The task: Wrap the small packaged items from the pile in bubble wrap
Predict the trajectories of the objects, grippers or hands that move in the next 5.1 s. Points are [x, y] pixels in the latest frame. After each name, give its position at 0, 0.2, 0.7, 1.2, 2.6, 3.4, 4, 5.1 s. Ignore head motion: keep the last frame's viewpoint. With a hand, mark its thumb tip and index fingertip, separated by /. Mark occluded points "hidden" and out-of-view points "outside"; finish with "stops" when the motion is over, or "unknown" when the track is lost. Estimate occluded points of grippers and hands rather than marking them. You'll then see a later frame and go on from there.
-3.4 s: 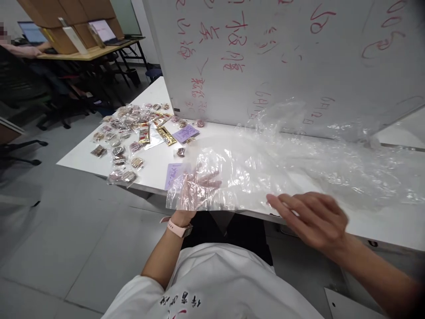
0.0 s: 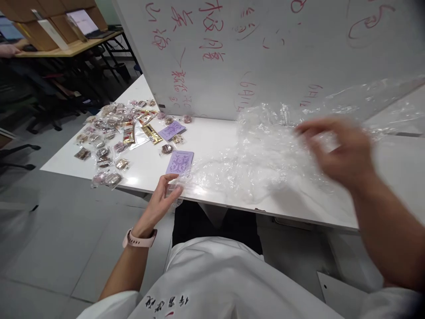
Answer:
clear plastic wrap sheet: [246, 168] [236, 176] [237, 172] [244, 168] [223, 179] [226, 179] [235, 182] [237, 172]
purple flat packet: [180, 163] [180, 163] [180, 163] [180, 163] hidden [211, 118] [234, 175] [234, 175]
purple flat packet: [172, 130] [172, 130] [172, 130] [172, 130] hidden [213, 121] [234, 181] [234, 181]
left hand: [181, 187]/[179, 177] [186, 192]/[185, 178] [166, 183]/[175, 165] [209, 224]/[219, 218] unknown
right hand: [302, 136]/[290, 138] [268, 151]/[262, 145] [240, 156]/[239, 153] [281, 147]/[278, 151] [240, 163]/[236, 159] [236, 164]/[233, 155] [259, 185]/[253, 167] [246, 159]/[244, 161]

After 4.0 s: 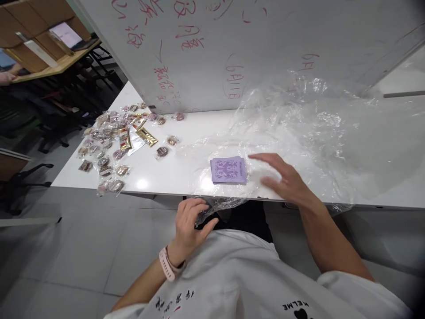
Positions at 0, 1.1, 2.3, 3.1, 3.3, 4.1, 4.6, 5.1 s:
clear plastic wrap sheet: [232, 173] [235, 162] [242, 178] [247, 168] [245, 172] [253, 171] [267, 180] [228, 173]
purple flat packet: [228, 169] [228, 169] [220, 185] [223, 183] [222, 183] [223, 179] [231, 186] [225, 195]
purple flat packet: [228, 175] [228, 175] [220, 188] [222, 186] [222, 186] [228, 187] [231, 187] [224, 196]
left hand: [214, 214]/[209, 200] [211, 188]/[204, 169] [220, 186]/[207, 189] [226, 179]/[218, 175] [226, 175]/[218, 168] [233, 186]/[234, 170] [224, 193]/[240, 181] [216, 199]/[225, 195]
right hand: [255, 173]/[247, 155] [242, 148]/[241, 150] [242, 150]/[238, 157] [256, 116]/[254, 116] [229, 166]/[222, 161] [227, 192]/[221, 181] [271, 209]/[268, 209] [218, 220]/[215, 188]

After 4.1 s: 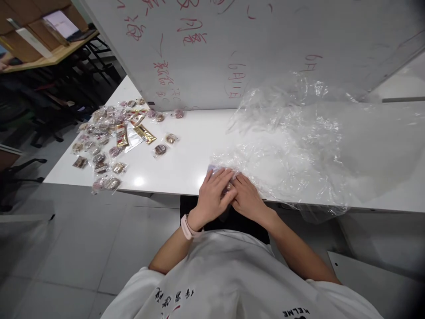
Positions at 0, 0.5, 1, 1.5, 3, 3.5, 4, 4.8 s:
clear plastic wrap sheet: [252, 173] [266, 182] [227, 174] [231, 168] [412, 79] [401, 82] [390, 84] [390, 84]
purple flat packet: [222, 180] [230, 187] [223, 196] [230, 171] [412, 79] [401, 82] [390, 84] [390, 84]
purple flat packet: [227, 188] [230, 189] [223, 198] [230, 173] [411, 82] hidden hidden hidden
clear plastic wrap sheet: [305, 146] [305, 146] [305, 146] [305, 146] [305, 146] [305, 146] [305, 146] [268, 97]
left hand: [232, 187]/[233, 171] [223, 194]/[239, 183] [214, 200]/[224, 196] [231, 169]/[222, 156] [225, 153]/[224, 155] [223, 154]/[222, 156] [224, 153]/[224, 155] [201, 138]/[223, 144]
right hand: [226, 193]/[219, 182] [270, 211]/[267, 211] [216, 221]/[214, 188] [236, 171]/[240, 174] [421, 79]/outside unknown

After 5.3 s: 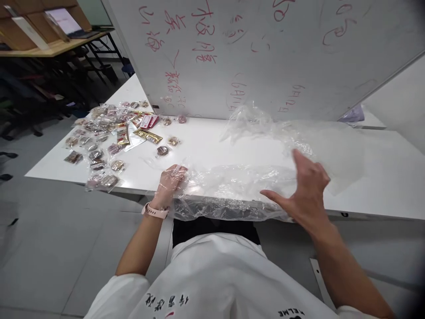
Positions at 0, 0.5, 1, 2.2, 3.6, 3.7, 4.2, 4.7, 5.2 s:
clear plastic wrap sheet: [232, 188] [215, 186] [240, 165] [228, 173] [226, 173] [228, 176] [242, 157] [238, 159] [235, 175]
dark round wrapped snack: [163, 151] [163, 151] [163, 151] [163, 151] [163, 151] [163, 151] [163, 151] [223, 166] [218, 179]
golden round wrapped snack: [173, 141] [173, 141] [173, 141] [196, 128] [250, 164] [250, 164] [250, 164] [255, 167] [253, 182]
left hand: [188, 169]/[184, 174] [167, 157]/[166, 161] [198, 149]/[194, 150] [201, 132]/[199, 127] [197, 210]/[198, 208] [208, 207]/[212, 214] [234, 151]/[233, 152] [222, 169]/[228, 163] [218, 173]/[217, 168]
right hand: [264, 190]/[285, 163] [255, 181]/[257, 168] unknown

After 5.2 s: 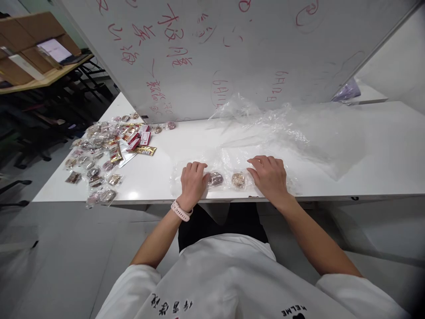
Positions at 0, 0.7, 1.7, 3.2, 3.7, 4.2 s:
clear plastic wrap sheet: [229, 174] [230, 173] [251, 168] [241, 178] [234, 156] [224, 150]
dark round wrapped snack: [215, 179] [221, 171] hidden hidden hidden hidden
golden round wrapped snack: [238, 180] [237, 171] hidden hidden hidden hidden
left hand: [211, 174]/[209, 170] [215, 165]/[214, 167] [236, 183]/[232, 166] [230, 197]/[234, 182] [230, 194]/[234, 182] [240, 165]/[224, 173]
right hand: [249, 168]/[247, 165] [241, 164]/[238, 159] [262, 189]/[259, 184] unknown

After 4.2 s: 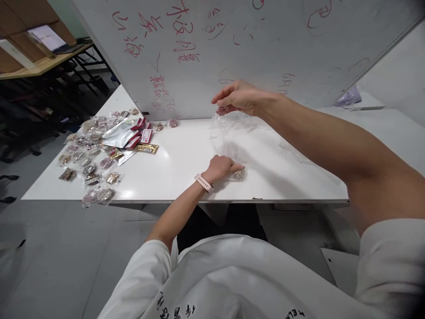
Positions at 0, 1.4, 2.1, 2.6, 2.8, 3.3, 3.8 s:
clear plastic wrap sheet: [229, 151] [230, 168] [221, 156] [229, 159] [279, 143] [387, 82] [338, 108]
left hand: [244, 166]/[228, 174] [231, 171]/[228, 171] [216, 156]/[211, 145] [229, 155]/[232, 156] [248, 148]/[246, 139] [243, 151]/[245, 154] [243, 150]/[245, 153]
right hand: [212, 106]/[215, 103] [238, 165]/[240, 166] [225, 150]/[226, 151] [227, 162]/[220, 151] [288, 140]/[286, 137] [380, 76]/[387, 71] [358, 91]/[365, 88]

